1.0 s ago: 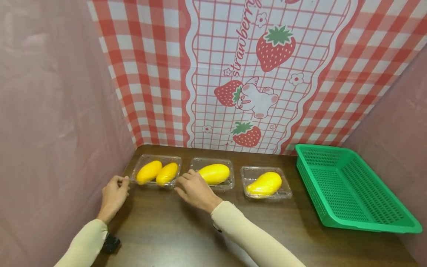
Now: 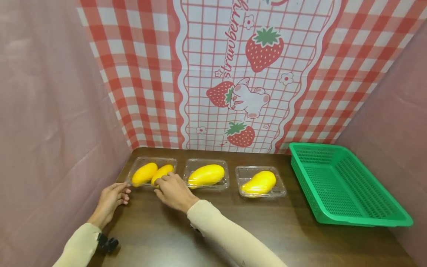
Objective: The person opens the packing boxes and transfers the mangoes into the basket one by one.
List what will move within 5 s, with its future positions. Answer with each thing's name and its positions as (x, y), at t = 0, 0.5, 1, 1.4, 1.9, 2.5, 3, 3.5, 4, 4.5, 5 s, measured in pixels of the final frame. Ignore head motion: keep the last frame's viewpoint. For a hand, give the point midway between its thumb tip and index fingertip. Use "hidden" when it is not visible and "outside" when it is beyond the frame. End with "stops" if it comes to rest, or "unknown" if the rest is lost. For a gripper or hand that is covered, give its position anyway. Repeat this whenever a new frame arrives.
right hand: (159, 187) (153, 187) (141, 182) (140, 186) (135, 186) (134, 184) (134, 185) (133, 184) (136, 185) (156, 184) (165, 183)

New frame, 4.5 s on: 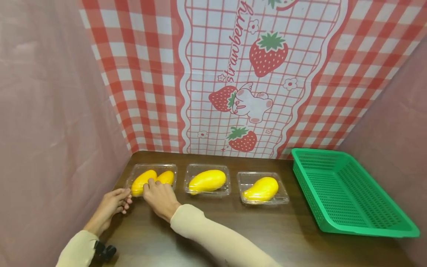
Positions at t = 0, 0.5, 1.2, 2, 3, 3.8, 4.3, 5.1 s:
right hand: (156, 189) (166, 188) (166, 183) (173, 154) (179, 157) (173, 169) (169, 178) (168, 184)

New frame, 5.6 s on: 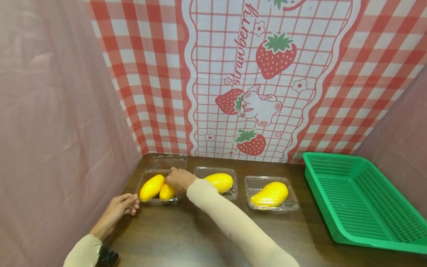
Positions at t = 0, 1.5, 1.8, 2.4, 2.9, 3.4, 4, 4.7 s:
yellow-orange mango: (168, 190) (166, 182) (169, 180) (178, 176) (188, 174) (200, 173) (212, 170) (226, 169)
right hand: (176, 187) (174, 182) (176, 180) (185, 177) (195, 175) (206, 175) (217, 171) (231, 170)

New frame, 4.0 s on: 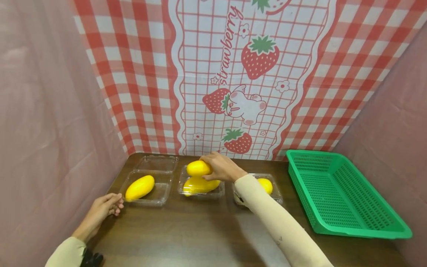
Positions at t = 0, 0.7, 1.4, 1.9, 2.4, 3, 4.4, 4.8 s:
yellow-orange mango: (199, 168) (213, 167) (228, 165) (236, 164) (244, 165) (256, 163) (289, 162) (300, 165)
right hand: (205, 169) (218, 168) (232, 167) (240, 166) (247, 165) (260, 164) (292, 164) (303, 167)

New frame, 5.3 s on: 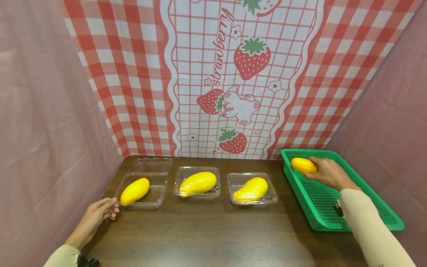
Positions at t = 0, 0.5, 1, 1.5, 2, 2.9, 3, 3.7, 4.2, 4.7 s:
yellow-orange mango: (305, 166) (312, 171) (319, 182) (323, 188) (323, 191) (323, 197) stops
right hand: (307, 168) (316, 174) (322, 184) (325, 190) (324, 190) (313, 176) (310, 175) (292, 168) (275, 166) (258, 167)

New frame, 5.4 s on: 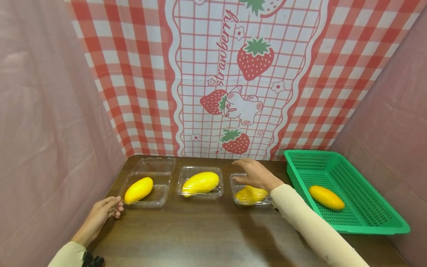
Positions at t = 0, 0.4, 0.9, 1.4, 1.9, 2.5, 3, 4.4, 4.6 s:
right hand: (236, 172) (224, 173) (207, 173) (192, 176) (180, 180) (171, 182) (160, 185) (147, 190) (147, 191)

